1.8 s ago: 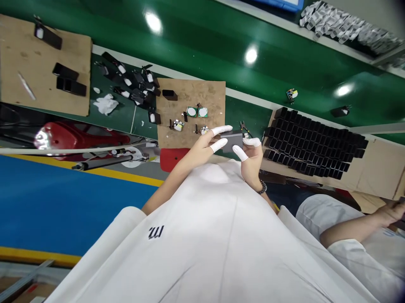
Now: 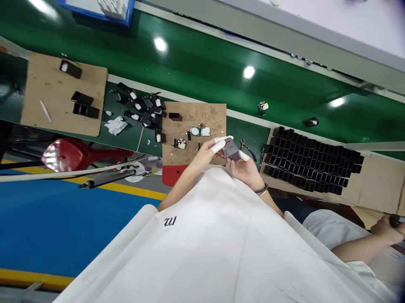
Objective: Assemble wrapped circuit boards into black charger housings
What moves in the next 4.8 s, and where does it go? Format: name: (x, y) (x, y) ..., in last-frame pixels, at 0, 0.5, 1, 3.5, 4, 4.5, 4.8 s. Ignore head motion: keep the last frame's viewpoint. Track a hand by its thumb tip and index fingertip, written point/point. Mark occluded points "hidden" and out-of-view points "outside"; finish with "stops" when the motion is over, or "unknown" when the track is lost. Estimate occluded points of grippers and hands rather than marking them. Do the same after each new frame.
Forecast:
black charger housing: (231, 150) (230, 143) (217, 129) hidden hidden hidden hidden
left hand: (227, 142)/(232, 139) (222, 135)/(229, 132) (215, 138)/(215, 118) unknown
right hand: (236, 151)/(226, 155) (234, 141)/(227, 146) (216, 132)/(217, 123) (239, 109)/(243, 107) unknown

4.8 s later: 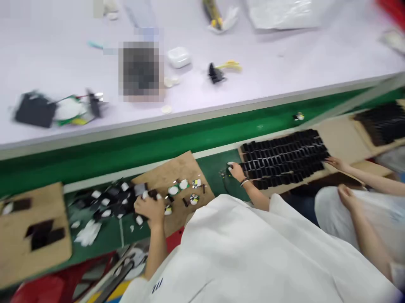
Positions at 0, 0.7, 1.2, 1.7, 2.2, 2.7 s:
left hand: (161, 194)/(153, 191) (166, 183)/(161, 183) (150, 184)/(141, 184) (150, 202)/(143, 196) (172, 235)/(166, 230) (185, 236)/(181, 231)

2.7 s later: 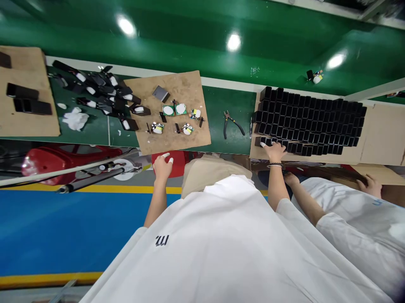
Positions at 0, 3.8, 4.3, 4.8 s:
bunch of empty black housings: hidden (294, 147) (298, 147) (259, 124)
left hand: (171, 158)/(168, 154) (181, 149)/(177, 148) unknown
right hand: (262, 143)/(269, 143) (297, 150)/(301, 147) (290, 146)/(297, 147) unknown

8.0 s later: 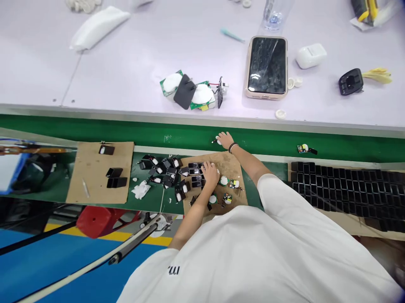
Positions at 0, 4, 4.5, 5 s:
smartphone in pink case: (267, 67) (294, 241) (220, 240) (219, 242)
right hand: (218, 142)/(217, 139) (253, 231)/(367, 261) (237, 296)/(235, 209) (230, 281)/(224, 208)

